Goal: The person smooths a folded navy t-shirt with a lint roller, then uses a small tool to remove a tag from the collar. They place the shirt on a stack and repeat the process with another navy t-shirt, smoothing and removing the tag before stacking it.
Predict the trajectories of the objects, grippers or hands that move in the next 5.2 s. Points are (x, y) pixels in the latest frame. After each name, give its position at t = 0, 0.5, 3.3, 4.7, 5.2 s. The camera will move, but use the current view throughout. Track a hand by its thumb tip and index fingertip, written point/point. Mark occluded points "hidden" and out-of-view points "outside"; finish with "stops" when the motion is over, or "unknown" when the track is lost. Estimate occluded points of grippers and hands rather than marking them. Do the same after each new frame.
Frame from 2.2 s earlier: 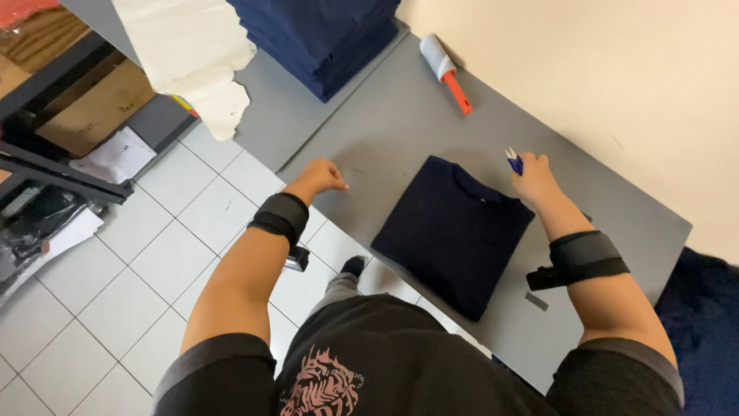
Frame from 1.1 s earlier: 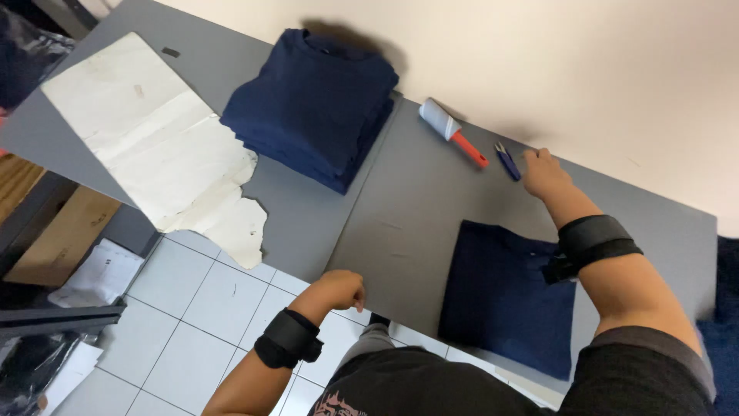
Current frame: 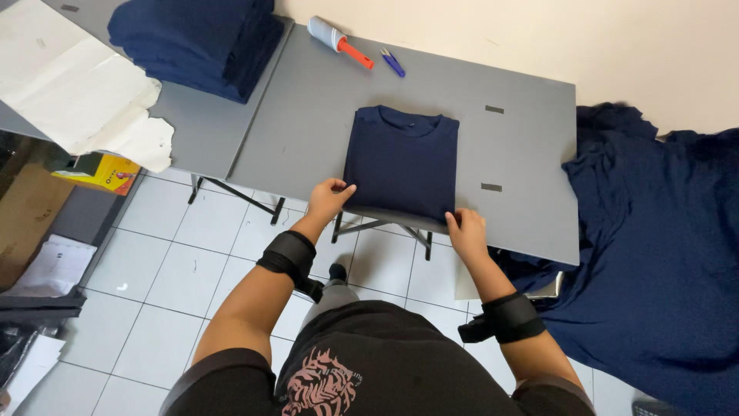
folded navy t-shirt: (402, 163) (407, 169) (196, 43) (174, 11) (192, 25)
left hand: (353, 187)/(343, 184) (349, 195)/(338, 198) (272, 166)/(242, 132) (171, 13)/outside (182, 14)/outside
right hand: (446, 216)/(455, 209) (467, 217)/(471, 213) (234, 46)/(224, 19) (216, 104)/(191, 76) (243, 165)/(213, 156)

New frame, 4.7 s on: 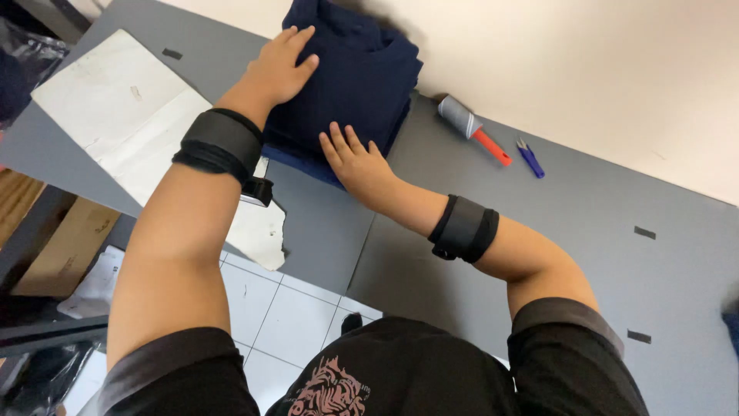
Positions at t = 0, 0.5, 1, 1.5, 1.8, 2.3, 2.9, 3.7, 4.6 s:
folded navy t-shirt: (341, 81) (340, 87) (347, 83) outside stops
left hand: (313, 60)/(308, 28) (326, 64)/(303, 18) (370, 130)/(360, 71) (425, 128)/(423, 104) (503, 260)/(500, 247) (653, 343)/(634, 321) outside/(718, 293) outside/(722, 226) outside
right hand: (341, 163)/(323, 133) (360, 235)/(330, 222) (421, 306)/(389, 295) (469, 355)/(455, 326) (523, 401)/(522, 370) outside outside outside outside

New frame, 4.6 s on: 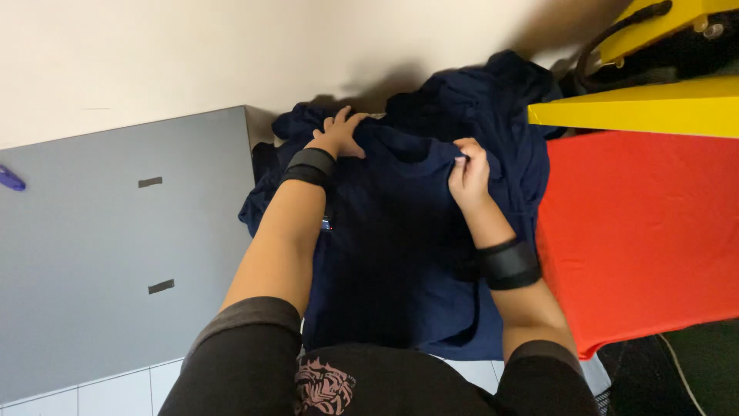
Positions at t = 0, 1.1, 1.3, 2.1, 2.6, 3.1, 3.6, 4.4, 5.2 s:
blue thread snips: (9, 179) (9, 179) (9, 179) (9, 179) (9, 179) (9, 179) (9, 179) (20, 90) (164, 175)
navy long-sleeve t-shirt: (398, 237) (414, 266) (399, 286) (91, 399) outside (17, 224) (117, 213) (148, 204) (167, 208)
left hand: (362, 158)/(363, 116) (373, 200)/(354, 177) (346, 229)/(341, 210) (3, 379)/outside outside outside outside (72, 190)/(87, 191) (69, 148)/(75, 143)
right hand: (457, 149)/(461, 146) (497, 211)/(500, 212) (485, 254)/(489, 257) (150, 341)/(145, 330) (71, 223)/(69, 206) (19, 93)/(22, 81) (128, 132)/(133, 117) (127, 98)/(128, 89) (240, 185)/(246, 173)

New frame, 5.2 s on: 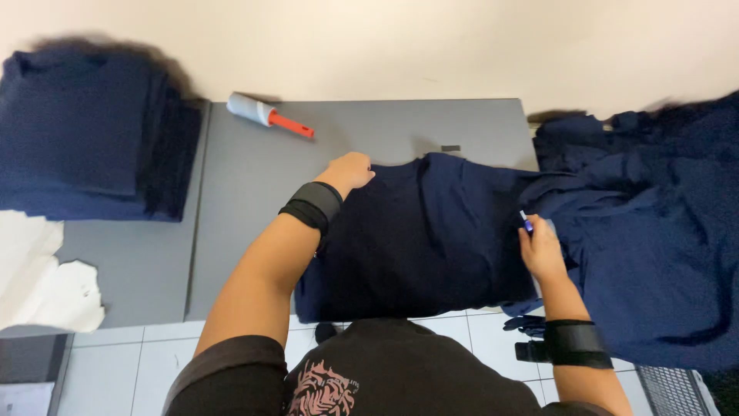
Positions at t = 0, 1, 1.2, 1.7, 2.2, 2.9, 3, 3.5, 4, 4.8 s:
blue thread snips: (527, 223) (508, 187) (456, 157) (418, 139) (419, 137) (419, 136) (424, 136) (475, 177) (489, 231) (512, 303)
navy long-sleeve t-shirt: (421, 237) (412, 232) (412, 227) (417, 222) (419, 221) (415, 223) (415, 224) (395, 239) stops
left hand: (372, 175)/(367, 169) (404, 135)/(397, 133) (409, 127)/(402, 125) (413, 124)/(409, 122) (414, 125)/(411, 123) (417, 118)/(415, 119) (412, 118)/(408, 119) (305, 203)/(304, 207) (323, 325)/(312, 325) (293, 328)/(279, 309)
right hand: (522, 230)/(528, 219) (514, 196)/(517, 179) (467, 165)/(469, 152) (422, 143)/(422, 135) (418, 142)/(418, 137) (416, 141)/(418, 137) (423, 142)/(424, 138) (474, 182)/(476, 176) (485, 239)/(486, 232) (491, 304)/(509, 312)

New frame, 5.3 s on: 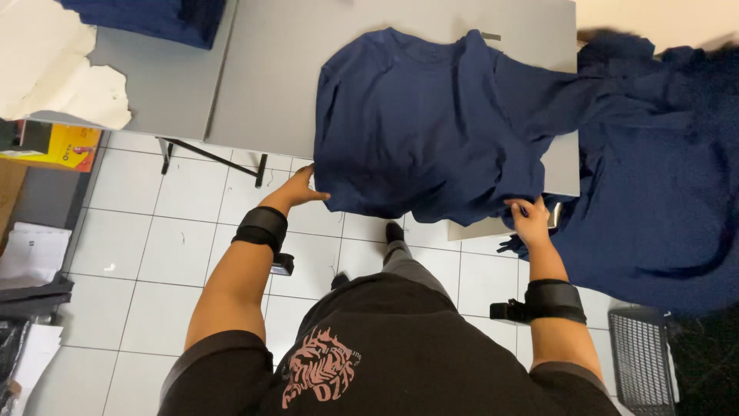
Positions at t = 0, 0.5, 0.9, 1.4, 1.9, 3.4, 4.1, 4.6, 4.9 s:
blue thread snips: (522, 209) (551, 183) (591, 54) (555, 160) (561, 99) (603, 183) (532, 133) (511, 128) (501, 126)
navy long-sleeve t-shirt: (427, 127) (434, 129) (426, 120) (427, 101) (405, 86) (400, 67) (371, 56) (382, 52) (382, 55)
left hand: (328, 199)/(320, 164) (312, 179)/(320, 170) (301, 45)/(278, 6) (307, 132)/(292, 131) (264, 46)/(254, 41) (504, 145)/(525, 138) (486, 114)/(485, 112) (490, 101)/(486, 102) (496, 108)/(493, 108)
right hand: (513, 202)/(509, 200) (541, 183)/(531, 169) (586, 57)/(592, 31) (539, 164)/(557, 160) (550, 99)/(564, 94) (592, 175)/(597, 169) (522, 133)/(529, 122) (504, 130)/(510, 119) (494, 129)/(499, 123)

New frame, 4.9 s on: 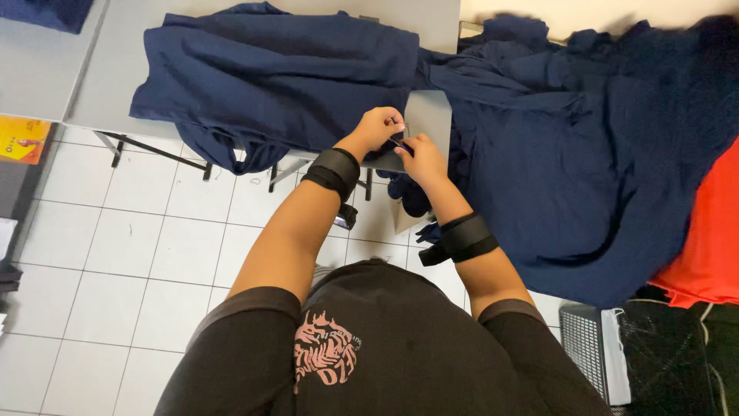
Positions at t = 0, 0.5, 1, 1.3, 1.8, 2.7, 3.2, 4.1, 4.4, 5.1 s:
blue thread snips: (403, 146) (415, 144) (433, 152) (430, 153) (429, 153) (433, 155) (436, 150) (440, 171) (424, 171) (420, 167)
navy long-sleeve t-shirt: (277, 81) (276, 78) (274, 98) (274, 98) (274, 98) (283, 92) (301, 82) (292, 102) (284, 102) (280, 109)
left hand: (402, 126)/(400, 126) (403, 125)/(402, 125) (399, 148)/(395, 146) (391, 170)/(378, 161) (387, 186)/(380, 170) (375, 198)/(382, 177) (375, 193)/(398, 180) (405, 162)/(407, 165) (407, 156)/(412, 162) (416, 152)/(419, 159)
right hand: (396, 149)/(402, 142) (408, 146)/(413, 141) (426, 150)/(430, 147) (424, 152)/(429, 145) (424, 154)/(429, 144) (428, 156)/(430, 148) (432, 153)/(433, 146) (435, 172)/(437, 166) (416, 173)/(424, 167) (410, 171)/(418, 167)

